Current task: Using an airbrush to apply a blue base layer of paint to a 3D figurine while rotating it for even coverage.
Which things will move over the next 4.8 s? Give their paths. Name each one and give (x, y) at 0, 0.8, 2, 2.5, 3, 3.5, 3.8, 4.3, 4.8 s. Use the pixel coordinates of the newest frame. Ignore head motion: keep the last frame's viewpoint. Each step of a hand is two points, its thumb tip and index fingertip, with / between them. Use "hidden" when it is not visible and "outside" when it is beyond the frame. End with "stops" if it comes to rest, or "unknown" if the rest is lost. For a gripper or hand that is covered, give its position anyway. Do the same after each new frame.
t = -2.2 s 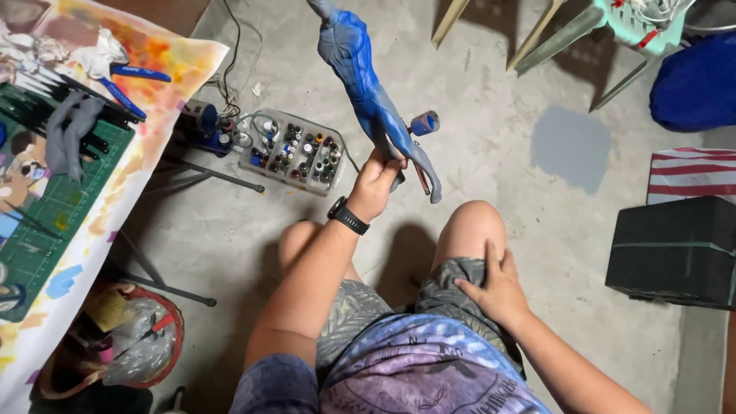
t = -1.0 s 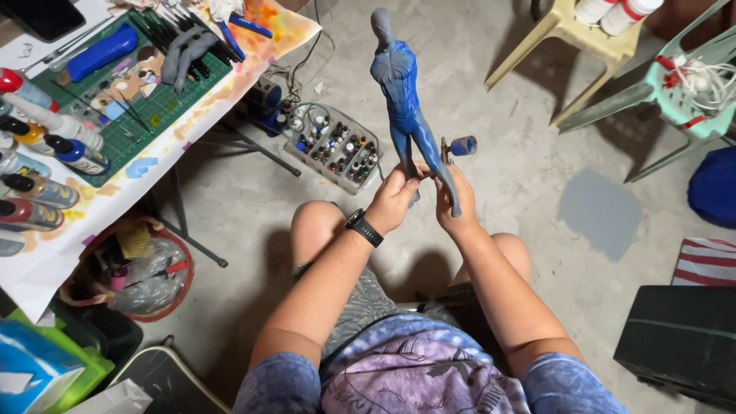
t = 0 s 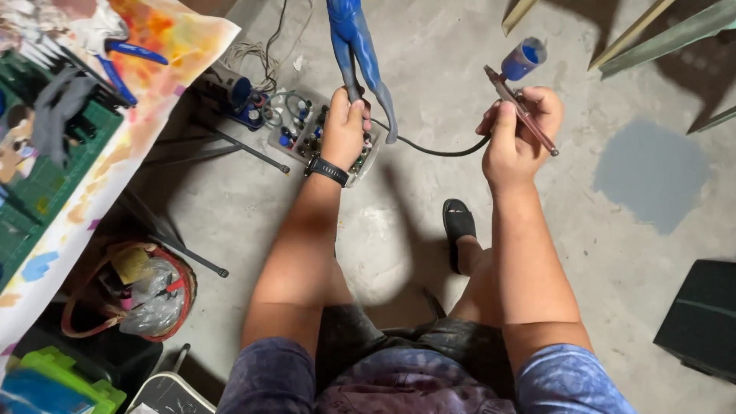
blue and grey humanoid figurine: (350, 25) (401, 52) (414, 57) (420, 60) (413, 58) (385, 65) (380, 69) (373, 71) (369, 75)
airbrush with blue paint cup and hose: (517, 106) (491, 116) (478, 120) (489, 116) (476, 120) (461, 119) (460, 113) (454, 116) (445, 119)
left hand: (357, 102)/(364, 96) (386, 109)/(392, 105) (389, 114)/(398, 111) (390, 116)/(399, 111) (384, 112)/(387, 105) (372, 105)/(370, 100) (368, 107)/(365, 100) (364, 105)/(358, 96) (364, 103)/(356, 94)
right hand: (507, 104)/(522, 94) (481, 112)/(489, 98) (468, 115)/(478, 107) (479, 112)/(491, 104) (467, 117)/(476, 108) (451, 117)/(461, 108) (450, 109)/(461, 100) (444, 112)/(455, 104) (435, 116)/(445, 108)

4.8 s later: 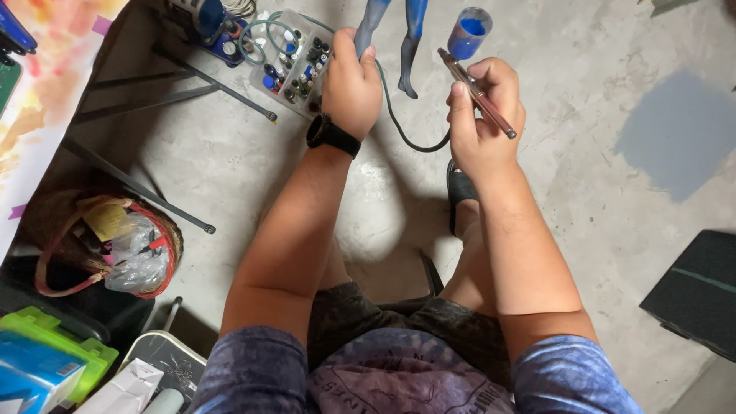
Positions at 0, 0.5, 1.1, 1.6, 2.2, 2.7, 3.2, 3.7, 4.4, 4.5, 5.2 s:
blue and grey humanoid figurine: (375, 14) (381, 15) (375, 17) (375, 21) (379, 22) (388, 24) (392, 22) (391, 22) (390, 22) (389, 22) (397, 24)
airbrush with blue paint cup and hose: (474, 91) (491, 79) (481, 89) (476, 87) (466, 89) (483, 77) (469, 84) (473, 78) (466, 86) (465, 84) (475, 81)
left hand: (367, 53)/(357, 39) (370, 56)/(360, 40) (368, 47)/(363, 29) (368, 49)/(362, 29) (372, 51)/(365, 31) (378, 56)/(370, 34) (381, 56)/(372, 33) (380, 56)/(371, 34) (379, 55)/(369, 33) (379, 55)/(370, 33) (383, 60)/(376, 40)
right hand: (461, 86)/(474, 75) (479, 73)/(495, 63) (468, 84)/(482, 63) (463, 82)/(479, 71) (454, 83)/(467, 73) (472, 74)/(488, 66) (457, 80)/(470, 68) (460, 75)/(476, 64) (456, 80)/(468, 70) (455, 80)/(466, 71) (465, 74)/(479, 64)

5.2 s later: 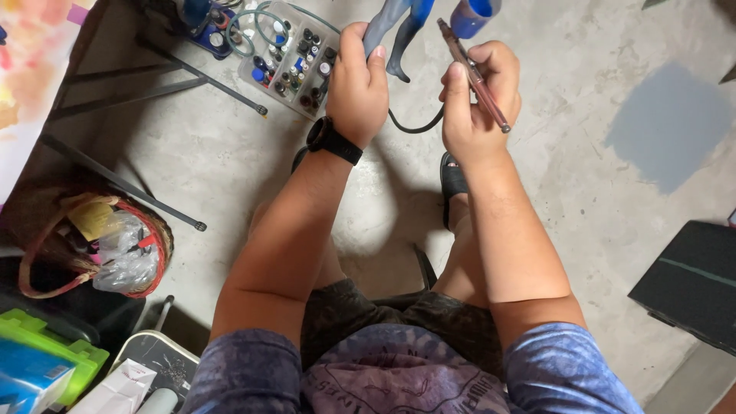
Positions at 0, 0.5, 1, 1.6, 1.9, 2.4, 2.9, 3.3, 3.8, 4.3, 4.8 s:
blue and grey humanoid figurine: (391, 14) (394, 15) (385, 14) (393, 23) (395, 25) stops
airbrush with blue paint cup and hose: (471, 74) (486, 69) (477, 70) (449, 78) (458, 72) (459, 69) (453, 76) (457, 71) (466, 62) (455, 76) (466, 74)
left hand: (376, 52)/(369, 30) (378, 53)/(370, 31) (378, 51)/(376, 45) (389, 52)/(385, 45) (392, 55)/(385, 48) (397, 57)/(389, 51) stops
right hand: (461, 67)/(475, 56) (475, 66)/(492, 56) (466, 65)/(484, 41) (439, 73)/(448, 64) (446, 66)/(459, 53) (446, 65)/(461, 52) (443, 71)/(452, 63) (445, 67)/(457, 57) (453, 59)/(469, 48) (443, 70)/(455, 58) (452, 70)/(468, 54)

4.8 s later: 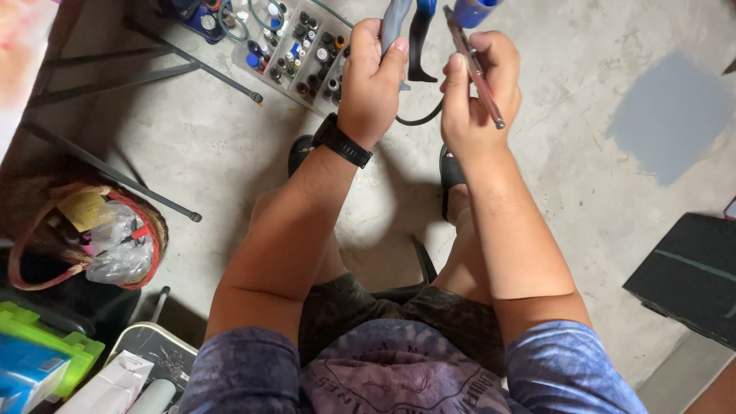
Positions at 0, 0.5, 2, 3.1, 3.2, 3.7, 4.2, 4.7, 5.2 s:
blue and grey humanoid figurine: (400, 15) (383, 4) outside outside outside outside outside outside outside
airbrush with blue paint cup and hose: (471, 64) (475, 77) (551, 77) (568, 73) (568, 71) (564, 73) (550, 63) (538, 61) (561, 9)
left hand: (398, 43)/(393, 37) (384, 31)/(387, 23) (371, 25)/(378, 9) (406, 50)/(425, 46) (403, 48)/(422, 54) (397, 56)/(402, 40) (397, 58)/(401, 37) (396, 58)/(400, 38) (392, 19)/(390, 1)
right hand: (457, 60)/(474, 43) (464, 72)/(474, 57) (539, 66)/(561, 46) (554, 62)/(574, 43) (553, 61)/(574, 42) (551, 62)/(569, 41) (538, 51)/(551, 46) (526, 51)/(538, 44) (549, 1)/outside

